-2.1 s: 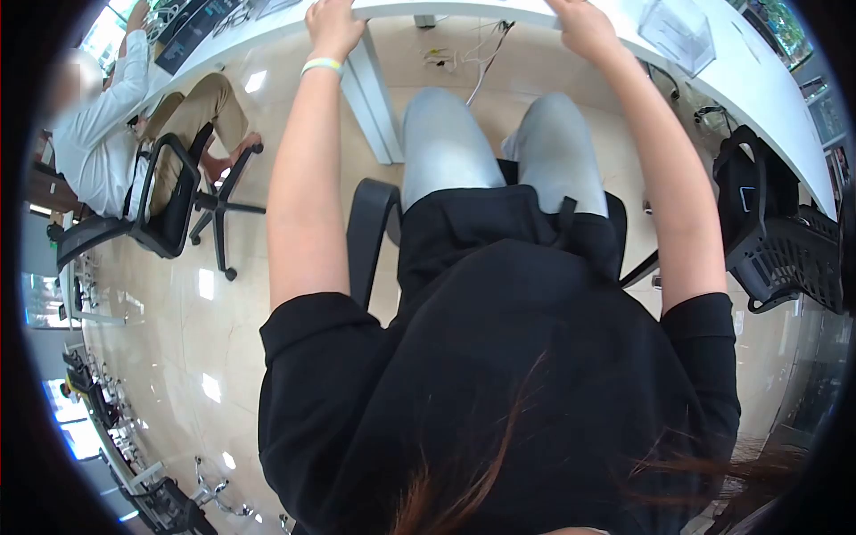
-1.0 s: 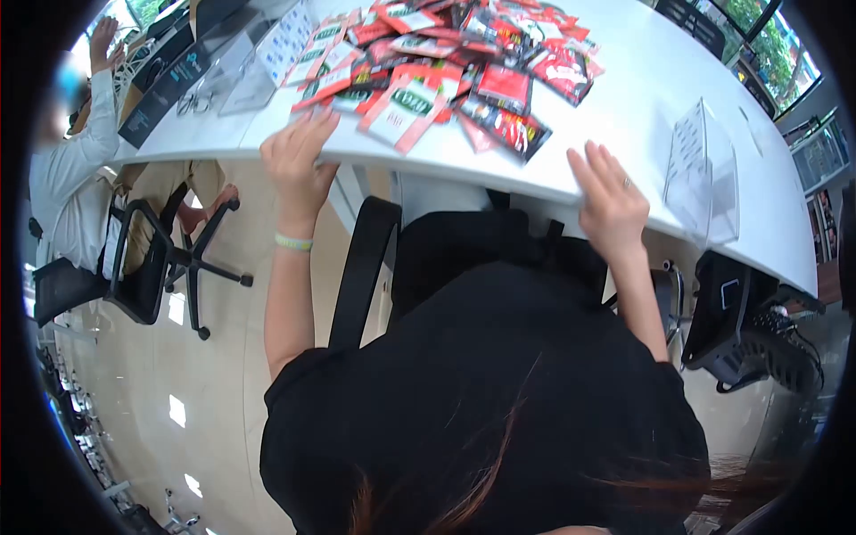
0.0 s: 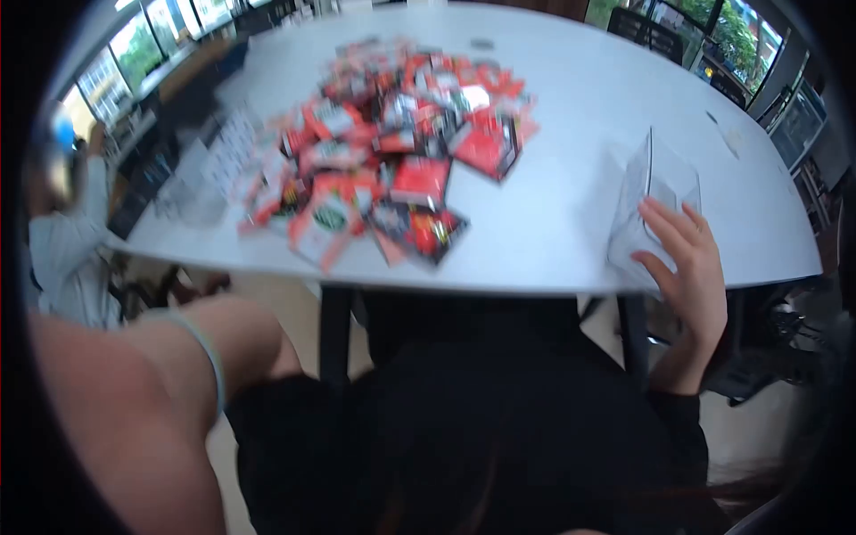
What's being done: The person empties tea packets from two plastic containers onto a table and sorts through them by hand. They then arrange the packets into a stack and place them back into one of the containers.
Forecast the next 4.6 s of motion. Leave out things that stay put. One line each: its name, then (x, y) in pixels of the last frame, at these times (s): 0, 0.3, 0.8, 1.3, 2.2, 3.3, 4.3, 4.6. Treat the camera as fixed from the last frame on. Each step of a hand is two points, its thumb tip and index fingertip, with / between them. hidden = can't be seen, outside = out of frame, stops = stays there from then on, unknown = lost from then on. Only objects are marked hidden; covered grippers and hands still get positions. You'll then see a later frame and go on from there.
right hand: (644, 257)/(648, 210) (604, 224)/(610, 188) (532, 275)/(501, 237) (531, 271)/(508, 234) (535, 268)/(519, 241) (482, 285)/(508, 210) (529, 245)/(532, 234) (524, 246)/(530, 235)

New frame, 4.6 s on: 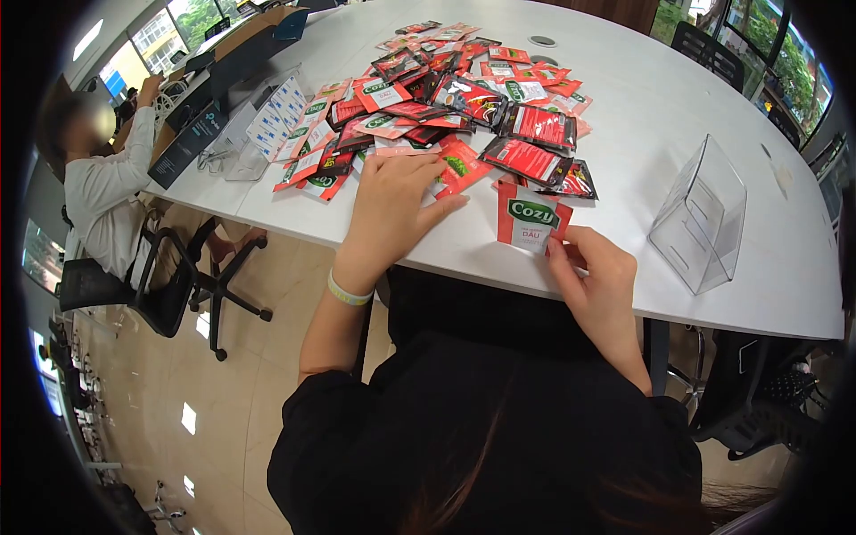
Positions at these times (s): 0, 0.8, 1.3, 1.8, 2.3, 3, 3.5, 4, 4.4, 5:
stack of red Cozy tea packets: (532, 219) (507, 247) (528, 237) (526, 237) (535, 252) (575, 232) (550, 240) (526, 254) (529, 255) (549, 245)
red Cozy tea packet: (322, 183) (322, 183) (331, 185) (391, 199) (524, 230) (516, 241) hidden hidden hidden hidden
red Cozy tea packet: (300, 170) (300, 170) (300, 170) (300, 170) (300, 170) (300, 170) (300, 170) (304, 168) (309, 160) (540, 229)
left hand: (459, 196)/(443, 170) (484, 261)/(489, 249) (353, 199)/(340, 178) (394, 236)/(377, 229) (491, 279)/(504, 258) (487, 231)/(482, 218) (467, 221)/(469, 188) (307, 166)/(274, 175) (308, 169)/(284, 144) (474, 188)/(483, 176)
right hand: (554, 249)/(562, 238) (537, 272)/(534, 248) (550, 256)/(551, 226) (548, 253)/(548, 230) (550, 259)/(550, 240) (587, 247)/(602, 225) (562, 252)/(586, 210) (570, 274)/(544, 234) (562, 274)/(543, 239) (562, 270)/(566, 245)

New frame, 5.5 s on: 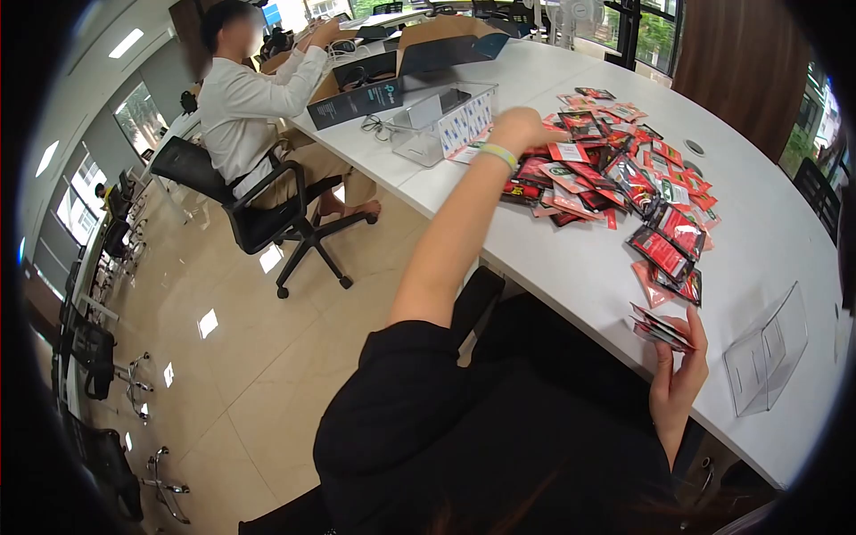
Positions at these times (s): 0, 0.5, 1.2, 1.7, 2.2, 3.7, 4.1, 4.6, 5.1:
stack of red Cozy tea packets: (661, 328) (661, 329) (683, 315) (673, 309) (672, 317) (668, 321) (648, 254) (627, 242) (621, 222)
red Cozy tea packet: (567, 150) (553, 122) hidden hidden hidden hidden hidden hidden hidden
red Cozy tea packet: hidden hidden hidden hidden hidden (681, 198) (681, 198) (681, 198) (698, 192)
left hand: (565, 143)/(527, 141) (553, 125)/(534, 96) (676, 338)/(684, 290) (673, 335)/(680, 267) (663, 337)/(681, 293) (648, 334)/(689, 295) (653, 273)/(680, 257) (641, 242)/(647, 223) (635, 226)/(636, 209)
right hand: (664, 341)/(692, 307) (664, 342)/(684, 315) (678, 335)/(707, 299) (665, 334)/(682, 303) (672, 332)/(692, 298) (667, 345)/(707, 291) (719, 331)/(731, 294) (691, 203)/(696, 201) (686, 189)/(698, 183)

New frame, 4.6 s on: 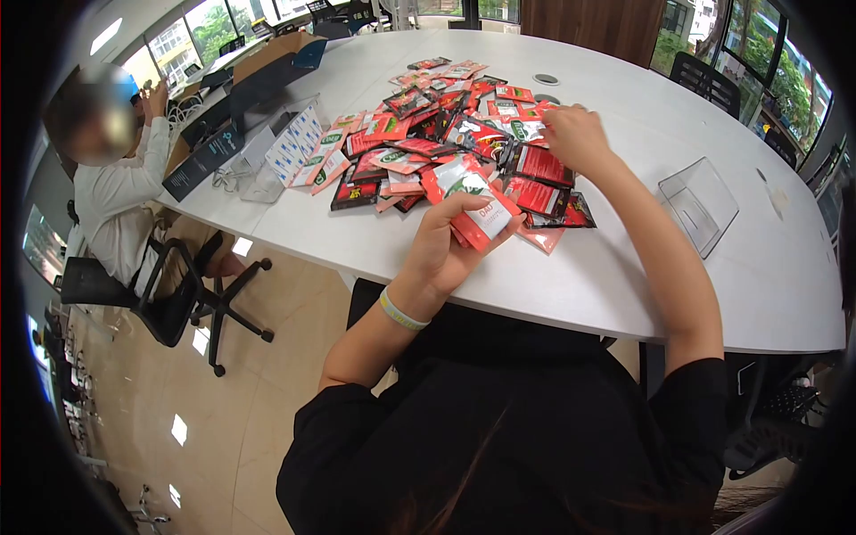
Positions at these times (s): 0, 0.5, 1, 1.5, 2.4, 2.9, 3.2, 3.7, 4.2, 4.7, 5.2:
stack of red Cozy tea packets: (471, 202) (458, 185) (413, 165) (408, 167) (417, 177) (420, 176) (417, 172) (423, 177) (420, 176) (425, 178) (400, 177)
red Cozy tea packet: (530, 131) (547, 119) (404, 154) hidden hidden hidden hidden hidden hidden hidden hidden
red Cozy tea packet: hidden hidden hidden hidden hidden hidden hidden (552, 124) (552, 131) (527, 102) (382, 159)
left hand: (483, 197)/(490, 174) (471, 184)/(474, 164) (440, 165)/(435, 145) (407, 169)/(428, 135) (380, 145)/(426, 132) (379, 145)/(433, 122) (365, 147)/(431, 124) (396, 146)/(435, 144) (405, 144)/(439, 141) (415, 150)/(437, 146) (420, 161)/(416, 134)
right hand: (547, 133)/(553, 129) (539, 121)/(552, 111) (419, 149)/(444, 158) (511, 123)/(502, 110) (437, 194)/(404, 157) (450, 203)/(378, 128) (446, 208)/(376, 122) (495, 85)/(500, 61) (526, 125)/(526, 109) (530, 96)/(515, 82) (413, 151)/(414, 147)

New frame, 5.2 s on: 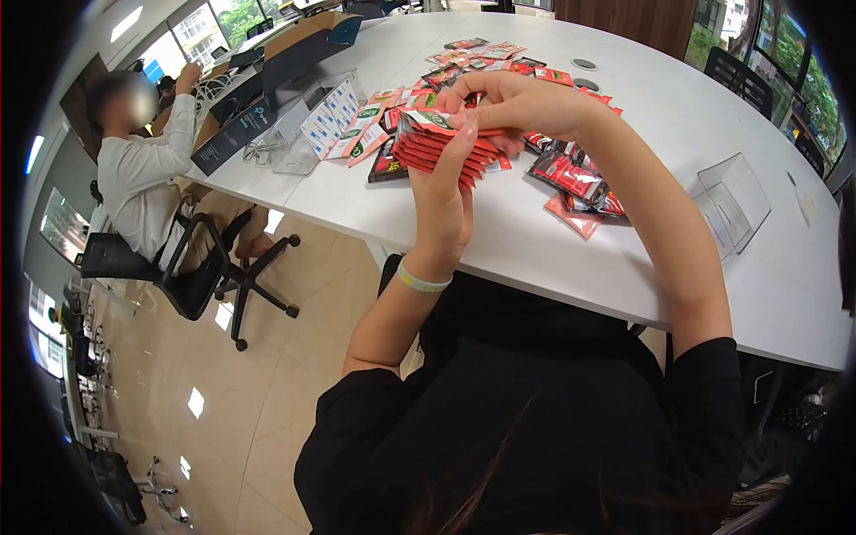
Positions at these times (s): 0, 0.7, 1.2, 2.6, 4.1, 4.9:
stack of red Cozy tea packets: (445, 147) (460, 150) (458, 146) (455, 152) (455, 128) (439, 146)
left hand: (468, 130)/(463, 105) (442, 116)/(474, 104) (429, 113)/(470, 113) (422, 121)/(453, 106) (410, 97)/(455, 91) (386, 100)/(468, 81)
right hand: (460, 121)/(459, 119) (453, 120)/(484, 126) (549, 81)/(555, 71) (455, 155)/(420, 123) (583, 110)/(575, 98) (480, 128)/(458, 128)

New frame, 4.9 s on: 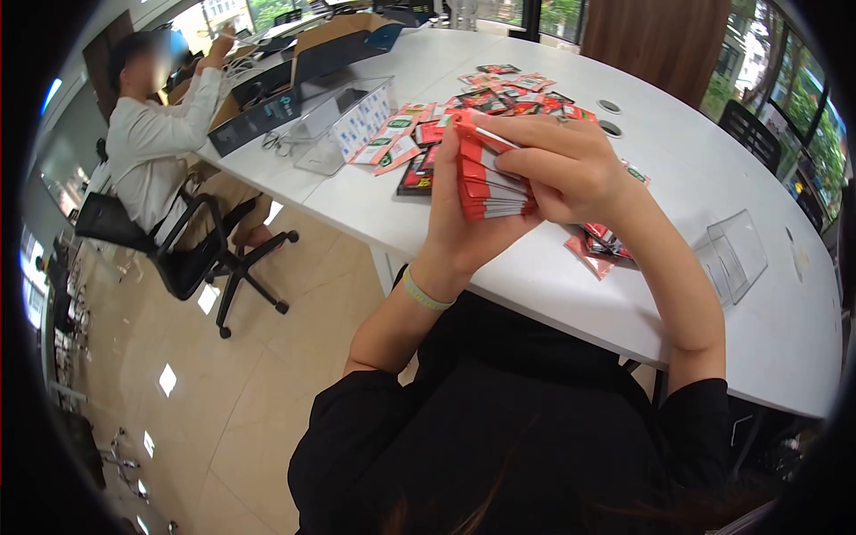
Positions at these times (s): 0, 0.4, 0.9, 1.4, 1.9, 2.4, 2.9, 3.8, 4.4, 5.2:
clear plastic container: (732, 257) (732, 257) (732, 257) (732, 257) (732, 257) (718, 264) (642, 251) (614, 274) stops
stack of red Cozy tea packets: (492, 177) (477, 204) (501, 186) (496, 188) (533, 203) (601, 191) (518, 159) (619, 222) (624, 230) (578, 237)
left hand: (448, 121)/(526, 118) (443, 150)/(506, 139) (486, 172)/(520, 145) (486, 165)/(516, 152) (520, 175)/(562, 182) (616, 155)/(622, 174) (504, 124)/(520, 132) (627, 262)/(602, 106) (548, 111)/(590, 108) (540, 195)/(558, 169)
right hand: (533, 166)/(516, 164) (495, 213)/(485, 165) (525, 247)/(483, 94) (515, 231)/(470, 119) (692, 274)/(680, 145) (717, 313)/(717, 292) (591, 301)/(593, 281) (638, 255)/(631, 192) (634, 258)/(641, 208) (596, 252)/(583, 191)

